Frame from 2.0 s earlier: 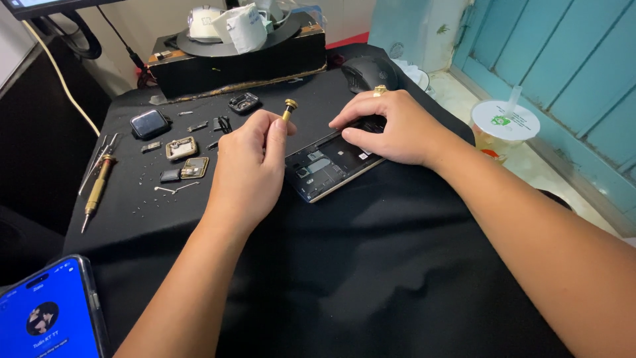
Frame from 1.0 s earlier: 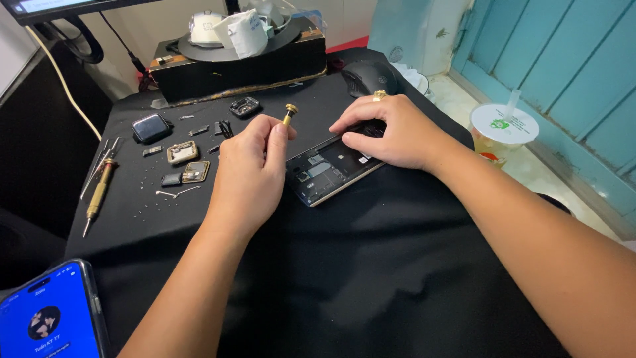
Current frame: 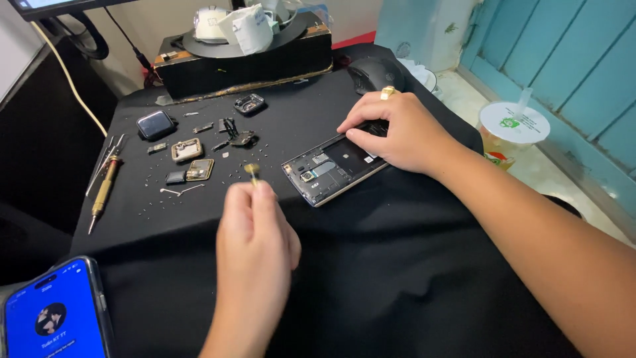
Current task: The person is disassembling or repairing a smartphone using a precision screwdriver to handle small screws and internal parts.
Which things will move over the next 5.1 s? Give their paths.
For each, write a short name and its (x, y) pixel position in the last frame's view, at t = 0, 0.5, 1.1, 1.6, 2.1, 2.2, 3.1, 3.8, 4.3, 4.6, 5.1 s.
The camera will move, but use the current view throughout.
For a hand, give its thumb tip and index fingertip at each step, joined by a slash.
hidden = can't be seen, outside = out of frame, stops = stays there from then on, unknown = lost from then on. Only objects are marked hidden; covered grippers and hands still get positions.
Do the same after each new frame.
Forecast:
gold precision screwdriver: (256, 182) (240, 210) (140, 171) (159, 164) (185, 149) (217, 139) (242, 138) (239, 138) (152, 144) (171, 144) (154, 126)
left hand: (261, 184)/(273, 212) (252, 204)/(272, 228) (162, 167)/(121, 159) (178, 161)/(143, 153) (194, 147)/(151, 132) (226, 139)/(173, 113) (256, 140)/(210, 111) (249, 138)/(205, 107) (168, 147)/(138, 135) (186, 143)/(160, 131) (167, 120)/(135, 112)
right hand: (349, 133)/(341, 134) (309, 168)/(336, 130) (310, 165)/(319, 129) (312, 211)/(297, 149) (289, 186)/(290, 152) (289, 170)/(287, 153) (298, 158)/(304, 159) (298, 160)/(296, 150) (316, 151)/(295, 142) stops

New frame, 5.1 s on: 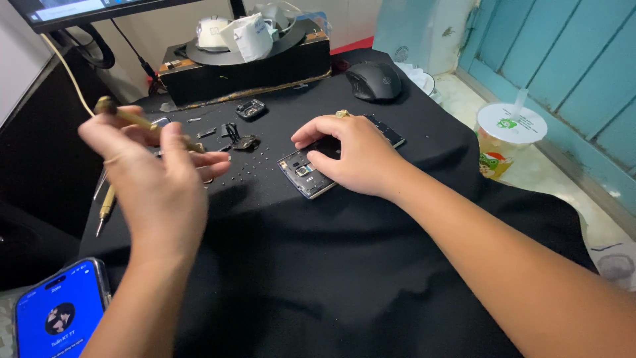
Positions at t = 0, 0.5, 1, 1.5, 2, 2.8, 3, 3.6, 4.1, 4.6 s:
gold precision screwdriver: (159, 131) (258, 126) (151, 155) (163, 153) (167, 153) (162, 151) (161, 152) (283, 221) (249, 222) (227, 216)
black smartphone with open back: (341, 155) (346, 156) (339, 158) (339, 157) (339, 157) (339, 159) (340, 159) (346, 165) (347, 187) (332, 273)
left hand: (171, 125)/(140, 118) (260, 118)/(251, 116) (158, 149)/(137, 148) (171, 148)/(153, 148) (171, 147)/(157, 148) (168, 143)/(148, 149) (168, 144)/(152, 148) (306, 202)/(310, 227) (277, 215)/(278, 232) (263, 215)/(253, 247)
right hand: (314, 153)/(295, 144) (385, 131)/(388, 121) (383, 134)/(380, 122) (385, 132)/(381, 123) (386, 133)/(381, 123) (386, 135)/(380, 124) (383, 134)/(382, 124) (391, 142)/(394, 133) (420, 163)/(400, 171) (364, 257)/(343, 257)

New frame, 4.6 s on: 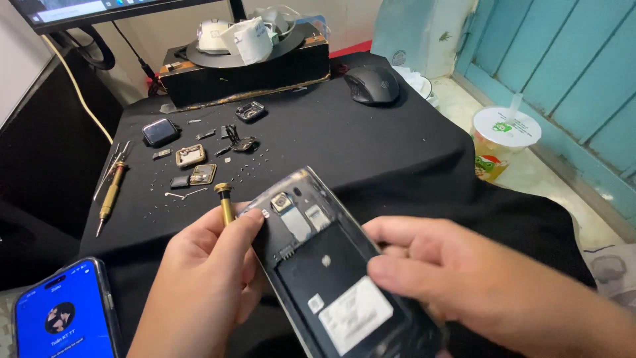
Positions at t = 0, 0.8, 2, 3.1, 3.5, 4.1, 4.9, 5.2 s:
gold precision screwdriver: (230, 217) (234, 248) (252, 267) (253, 283) (247, 281) (244, 286) (252, 262) (250, 209)
black smartphone with open back: (333, 273) (325, 294) (339, 303) (328, 258) (324, 250) (331, 209) (334, 181) (325, 161)
left hand: (264, 216)/(255, 248) (280, 220)/(267, 246) (288, 228)/(277, 248) (291, 254)/(282, 268) (291, 246)/(280, 259) (278, 263)/(270, 273) (295, 229)/(286, 233) (289, 187)/(273, 215)
right hand: (365, 257)/(344, 258) (338, 273)/(339, 294) (316, 241)/(310, 251) (295, 184)/(287, 185) (297, 176)/(290, 173) (294, 146)/(288, 138) (330, 143)/(329, 133) (336, 157)/(325, 164)

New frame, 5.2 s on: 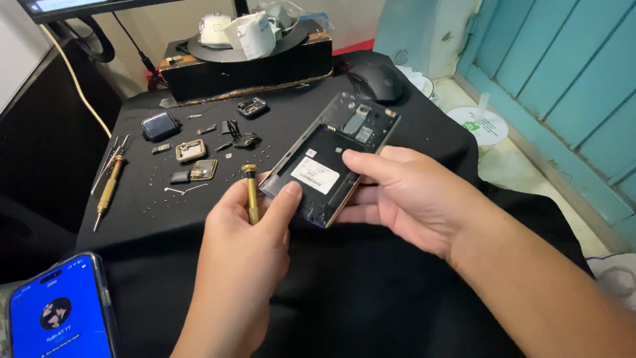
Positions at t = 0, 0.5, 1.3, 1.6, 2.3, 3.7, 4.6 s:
gold precision screwdriver: (253, 206) (255, 194) (264, 210) (255, 211) (167, 198) (212, 145) (227, 148)
left hand: (294, 185)/(277, 213) (284, 176)/(290, 189) (295, 192)/(272, 188) (265, 206)/(286, 213) (160, 203)/(207, 215) (217, 135)/(179, 126) (235, 140)/(198, 130)
right hand: (341, 155)/(329, 162) (319, 187)/(316, 191) (317, 184)/(319, 202) (316, 196)/(310, 206) (308, 222)/(289, 159) (281, 171)/(279, 158) (281, 170)/(286, 170)

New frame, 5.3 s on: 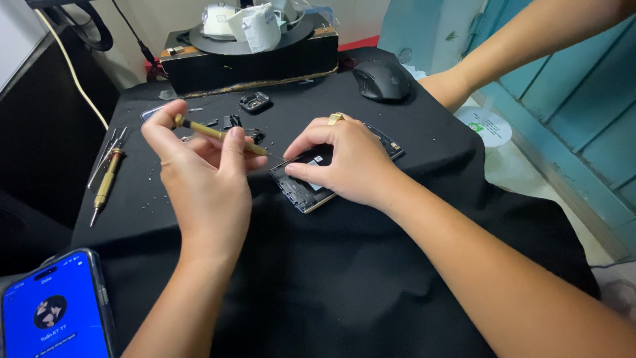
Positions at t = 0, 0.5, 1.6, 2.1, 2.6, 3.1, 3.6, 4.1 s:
gold precision screwdriver: (223, 136) (234, 129) (255, 123) (258, 126) (181, 128) (182, 135) (224, 133) (235, 137)
left hand: (236, 131)/(194, 112) (243, 131)/(205, 82) (250, 126)/(251, 74) (254, 135)/(253, 74) (199, 132)/(148, 91) (195, 138)/(148, 101) (238, 130)/(193, 109) (248, 134)/(204, 112)

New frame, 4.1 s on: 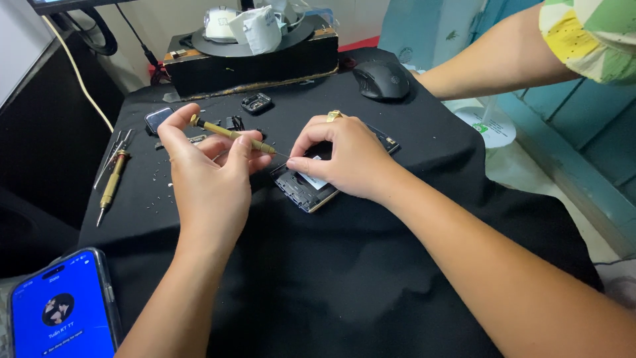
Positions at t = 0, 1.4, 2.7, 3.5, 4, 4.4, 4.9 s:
gold precision screwdriver: (237, 137) (240, 135) (270, 138) (267, 137) (269, 138) (270, 141) (174, 139)
left hand: (249, 134)/(206, 114) (250, 143)/(211, 91) (274, 148)/(266, 93) (277, 152)/(265, 97) (280, 157)/(262, 97) (271, 159)/(264, 98) (188, 146)/(144, 103)

